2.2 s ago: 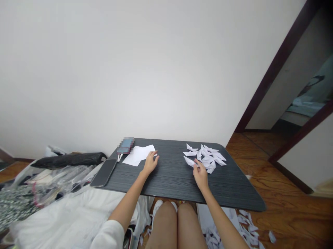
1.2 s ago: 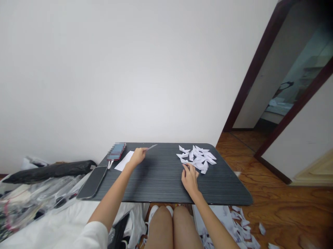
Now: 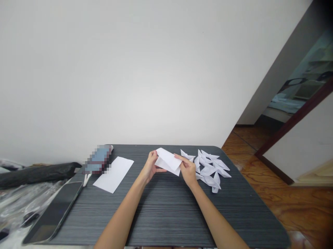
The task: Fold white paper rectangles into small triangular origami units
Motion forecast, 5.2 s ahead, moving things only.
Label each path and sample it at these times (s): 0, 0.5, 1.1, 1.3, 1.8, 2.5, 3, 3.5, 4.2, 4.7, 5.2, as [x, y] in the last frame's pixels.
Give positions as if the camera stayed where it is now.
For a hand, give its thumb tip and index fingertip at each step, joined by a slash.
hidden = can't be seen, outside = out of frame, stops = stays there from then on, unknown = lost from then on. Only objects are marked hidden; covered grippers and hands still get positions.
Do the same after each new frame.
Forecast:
white paper sheet: [168, 161] [165, 168] [169, 171] [170, 171] [170, 173] [171, 174] [171, 175] [171, 175] [166, 171] [159, 163] [160, 164]
left hand: [156, 151]/[161, 151] [162, 161]/[160, 164] [167, 161]/[167, 160] [167, 161]/[168, 159] [167, 162]/[168, 161] [167, 163]/[168, 160] [167, 162]/[169, 161] [167, 161]/[169, 160] [161, 158]/[162, 157] [151, 153]/[151, 152] [171, 170]/[176, 167]
right hand: [179, 161]/[175, 157] [178, 164]/[173, 155] [173, 163]/[173, 163] [174, 163]/[174, 164] [173, 164]/[174, 164] [173, 165]/[174, 165] [173, 165]/[174, 165] [175, 162]/[175, 158] [170, 172]/[167, 173] [171, 171]/[167, 172] [169, 173]/[170, 179]

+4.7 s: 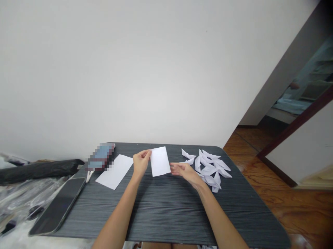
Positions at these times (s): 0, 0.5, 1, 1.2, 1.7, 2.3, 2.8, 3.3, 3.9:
white paper sheet: [160, 161] [161, 162] [166, 179] [170, 178] [175, 165] [177, 167] [178, 165] [170, 173] [170, 172]
left hand: [152, 152]/[152, 151] [171, 168]/[177, 166] [159, 159]/[159, 159] [170, 170]/[170, 173] [169, 160]/[169, 164] [170, 161]/[172, 168] [172, 163]/[174, 167] [170, 167]/[171, 170] [171, 164]/[173, 164]
right hand: [172, 169]/[168, 171] [170, 172]/[170, 178] [175, 176]/[176, 182] [177, 168]/[176, 171] [177, 163]/[173, 161] [182, 166]/[176, 163] [182, 165]/[179, 165] [175, 169]/[172, 167] [176, 167]/[176, 169]

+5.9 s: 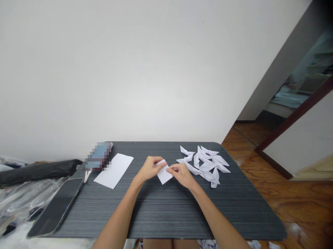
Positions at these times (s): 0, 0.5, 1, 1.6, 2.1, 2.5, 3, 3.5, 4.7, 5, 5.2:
white paper sheet: [164, 172] [164, 162] [174, 165] [175, 169] [173, 161] [175, 160] [176, 162] [177, 161] [177, 164] stops
left hand: [166, 162]/[164, 168] [157, 153]/[161, 157] [168, 171]/[173, 163] [170, 177]/[174, 169] [170, 162]/[172, 162] [169, 162]/[171, 159] [169, 162]/[171, 159] [170, 163]/[172, 159] [170, 165]/[175, 164] [173, 166]/[175, 166] [172, 163]/[172, 165]
right hand: [166, 170]/[166, 174] [172, 160]/[170, 161] [176, 160]/[175, 159] [176, 163]/[173, 162] [174, 167]/[173, 159] [177, 160]/[178, 161] [178, 159]/[180, 161] [179, 158]/[181, 161] [178, 159]/[180, 163] [178, 159]/[180, 163] [177, 160]/[180, 158]

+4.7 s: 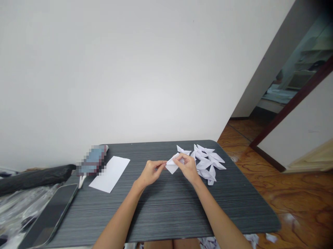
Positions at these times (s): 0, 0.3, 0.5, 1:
right hand: [174, 159]/[176, 163] [174, 159]/[176, 163] [173, 160]/[176, 157] [172, 160]/[178, 145]

